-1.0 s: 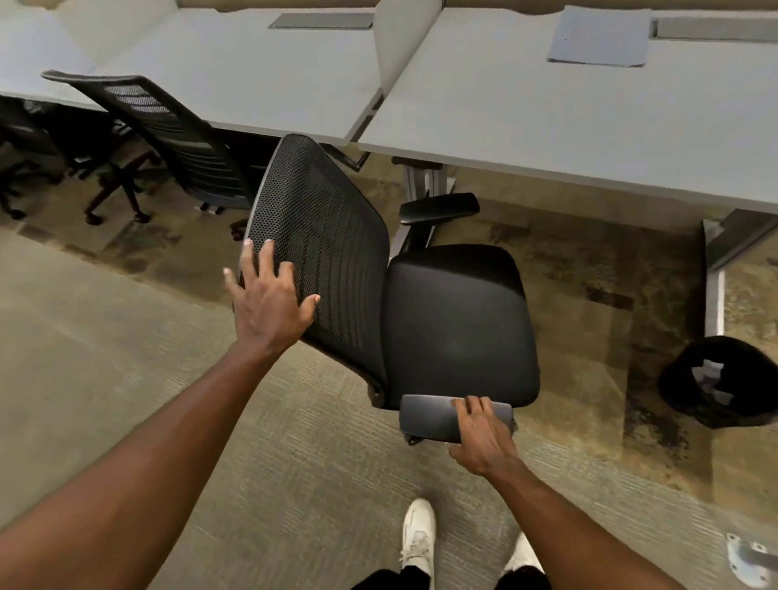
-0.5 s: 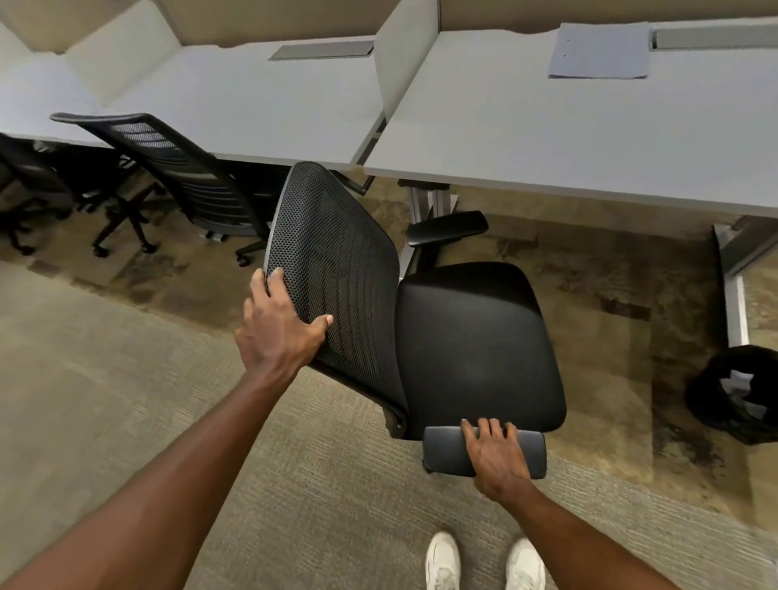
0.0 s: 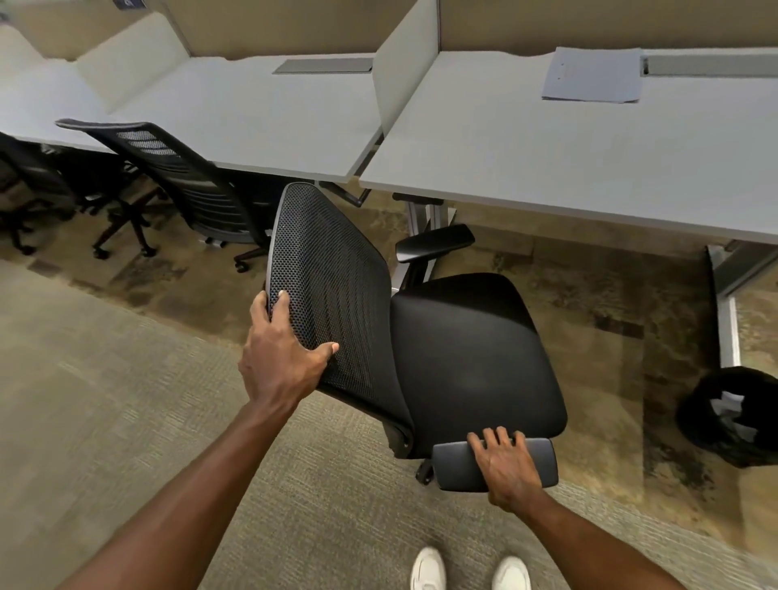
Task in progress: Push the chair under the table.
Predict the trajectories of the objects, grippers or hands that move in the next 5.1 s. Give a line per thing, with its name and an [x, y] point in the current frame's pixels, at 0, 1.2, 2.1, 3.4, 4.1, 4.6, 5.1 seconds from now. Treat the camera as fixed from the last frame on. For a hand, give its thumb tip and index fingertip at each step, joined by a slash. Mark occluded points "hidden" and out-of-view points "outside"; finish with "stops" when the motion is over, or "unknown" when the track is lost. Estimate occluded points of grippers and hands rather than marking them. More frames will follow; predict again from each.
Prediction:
black mesh-back office chair: [411, 347] [584, 357] [672, 373] [694, 333] [670, 277] [657, 243] [655, 233]
left hand: [340, 345]/[281, 293] [662, 412]/[578, 351] [657, 375]/[608, 302] [577, 291]/[576, 275] [566, 238]/[574, 221] [566, 215]/[573, 195] [566, 206]/[570, 185]
right hand: [493, 488]/[475, 432] [606, 453]/[626, 404] outside outside outside outside outside

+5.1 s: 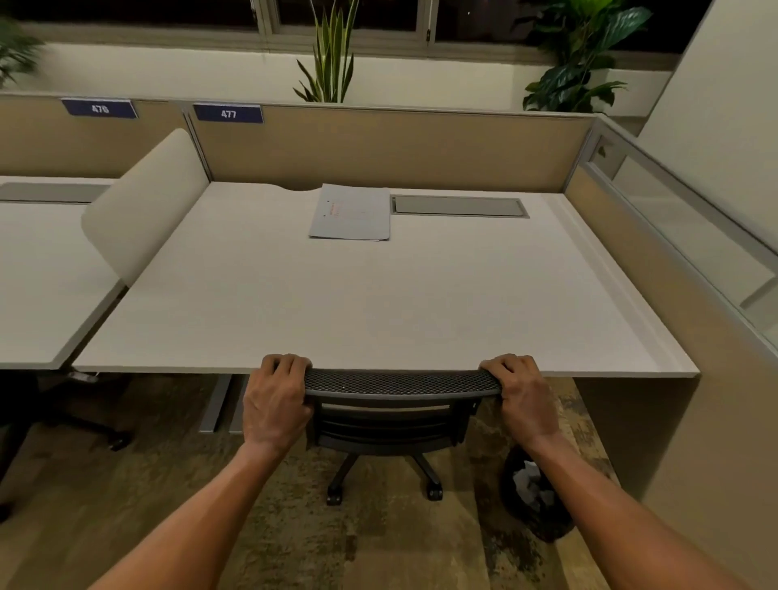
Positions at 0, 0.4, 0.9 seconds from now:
left hand: [304, 400]/[303, 377] [308, 403]/[306, 375] [345, 429]/[307, 363]
right hand: [507, 380]/[488, 367] [506, 389]/[488, 369] [491, 416]/[493, 352]

